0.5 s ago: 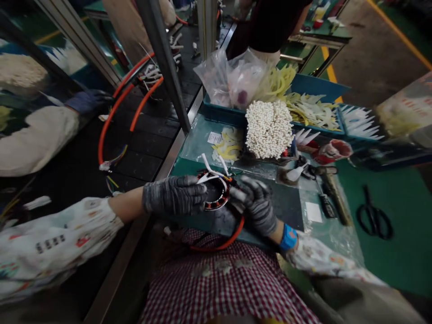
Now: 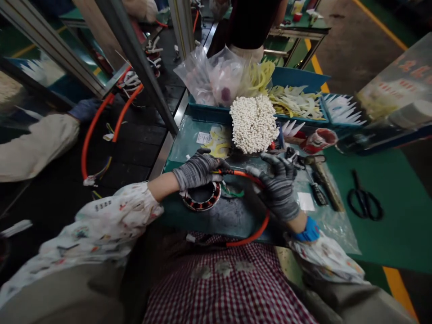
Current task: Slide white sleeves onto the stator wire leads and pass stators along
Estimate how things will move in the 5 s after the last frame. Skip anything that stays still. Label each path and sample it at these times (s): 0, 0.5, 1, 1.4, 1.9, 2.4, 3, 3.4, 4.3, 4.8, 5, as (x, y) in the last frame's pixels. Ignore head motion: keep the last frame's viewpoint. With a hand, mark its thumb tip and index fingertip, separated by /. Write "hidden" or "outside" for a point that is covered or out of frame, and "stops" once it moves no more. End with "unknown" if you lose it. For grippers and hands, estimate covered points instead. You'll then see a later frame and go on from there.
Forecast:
stator with orange cable and white-sleeved leads: (202, 193) (204, 193) (207, 193) (206, 193) (198, 189) (199, 190) (200, 189) (203, 191) (200, 189) (207, 203) (213, 204)
yellow curved insulation strip: hidden hidden hidden hidden hidden hidden (162, 135) (216, 201) hidden hidden hidden
left hand: (221, 177)/(226, 171) (227, 197)/(229, 164) (228, 193)/(233, 191) (233, 218)/(230, 189) (215, 221)/(221, 208) (210, 155)/(209, 151) (151, 148)/(158, 140) (207, 213)/(215, 199) (200, 207)/(205, 174) (205, 223)/(198, 190) (212, 218)/(207, 186)
right hand: (252, 180)/(249, 169) (240, 200)/(238, 200) (237, 213)/(228, 198) (239, 206)/(238, 200) (231, 193)/(231, 188) (206, 207)/(210, 203) (231, 188)/(228, 188) (244, 181)/(231, 179) (197, 211)/(195, 200) (211, 225)/(204, 227) (224, 208)/(212, 198)

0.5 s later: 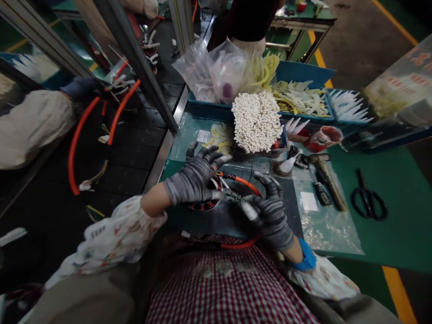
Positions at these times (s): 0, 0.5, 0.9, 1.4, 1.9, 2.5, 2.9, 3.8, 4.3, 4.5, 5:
stator with orange cable and white-sleeved leads: (205, 193) (208, 193) (207, 193) (199, 189) (199, 191) (201, 190) (204, 191) (201, 189) (208, 203) (214, 205) (216, 203)
yellow curved insulation strip: hidden hidden hidden hidden hidden (160, 134) (217, 200) hidden hidden hidden hidden
left hand: (228, 197)/(230, 163) (230, 193)/(235, 190) (236, 220)/(232, 189) (216, 222)/(223, 208) (210, 153)/(210, 149) (149, 148)/(156, 139) (208, 212)/(216, 199) (201, 207)/(205, 174) (207, 223)/(199, 190) (214, 219)/(208, 187) (216, 227)/(222, 190)
right hand: (242, 200)/(240, 200) (239, 215)/(231, 200) (241, 207)/(240, 201) (233, 193)/(233, 188) (208, 208)/(212, 204) (233, 188)/(230, 188) (246, 181)/(232, 178) (198, 211)/(196, 200) (212, 226)/(206, 227) (226, 208)/(213, 198) (224, 219)/(220, 186)

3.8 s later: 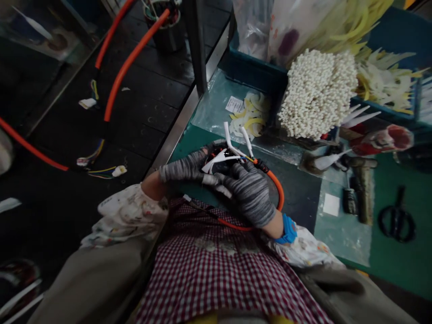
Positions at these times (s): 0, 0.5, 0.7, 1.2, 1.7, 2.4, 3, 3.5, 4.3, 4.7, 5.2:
stator with orange cable and white-sleeved leads: (221, 164) (228, 181) (236, 184) (238, 183) (239, 185) (248, 182) (250, 186) (250, 185) (233, 160) stops
left hand: (219, 182)/(231, 149) (223, 200)/(224, 165) (230, 197)/(237, 164) (231, 205)/(253, 172) (240, 203)/(224, 169) (246, 198)/(238, 166) stops
right hand: (214, 185)/(212, 173) (227, 203)/(220, 203) (244, 190)/(237, 177) (241, 200)/(247, 166) (241, 196)/(252, 169) (259, 193)/(262, 169) (257, 199)/(248, 185) (255, 199)/(245, 183) (252, 166)/(242, 161) (307, 143)/(311, 137) (337, 148)/(345, 141)

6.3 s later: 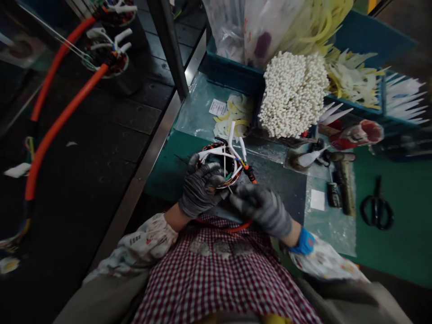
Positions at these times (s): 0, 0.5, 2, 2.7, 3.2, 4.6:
white cable tie: (231, 190) hidden hidden hidden hidden (241, 149)
white cable tie: hidden hidden hidden hidden (272, 124) (219, 177)
left hand: (226, 187)/(225, 182) (225, 186)/(227, 181) (204, 180)/(218, 181) (208, 183)/(209, 181) (216, 173)/(215, 171) (219, 180)/(217, 172)
right hand: (233, 201)/(231, 196) (231, 166)/(223, 169) (232, 164)/(244, 138) (253, 166)/(252, 155) (257, 127)/(259, 120) (222, 188)/(223, 179)

